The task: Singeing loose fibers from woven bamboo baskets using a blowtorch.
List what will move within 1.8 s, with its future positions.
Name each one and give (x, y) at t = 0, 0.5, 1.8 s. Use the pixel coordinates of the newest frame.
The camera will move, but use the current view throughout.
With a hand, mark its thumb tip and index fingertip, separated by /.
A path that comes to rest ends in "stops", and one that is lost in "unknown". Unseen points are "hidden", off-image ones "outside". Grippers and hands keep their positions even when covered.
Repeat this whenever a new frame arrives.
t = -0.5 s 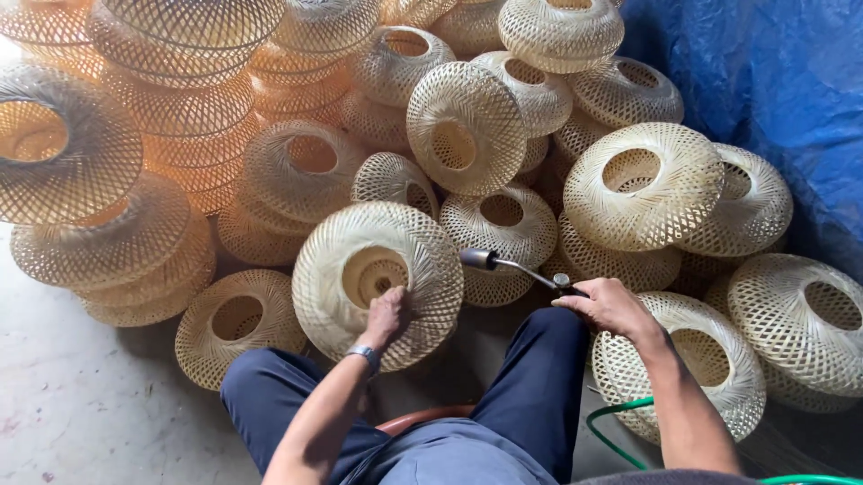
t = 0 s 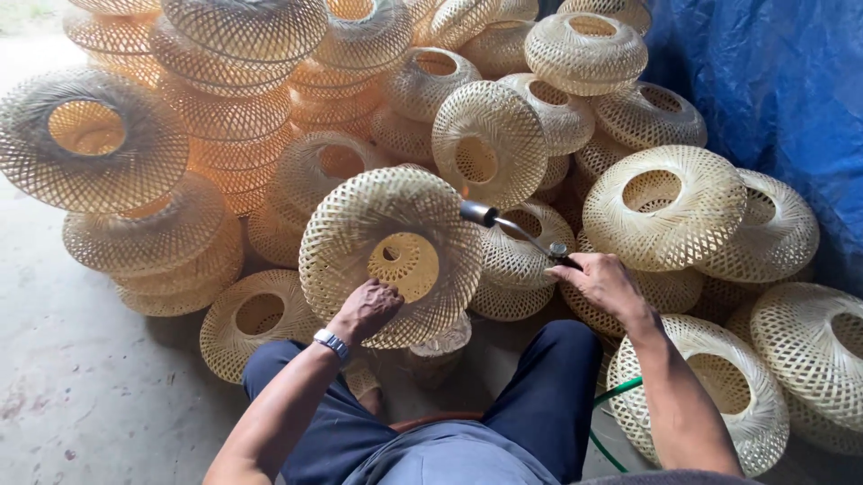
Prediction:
metal blowtorch with green hose: (526, 238) (440, 237) (440, 179)
left hand: (392, 306)/(394, 305) (395, 309)/(391, 311) outside
right hand: (552, 272)/(561, 272) (482, 266)/(486, 254) (476, 207)/(481, 204)

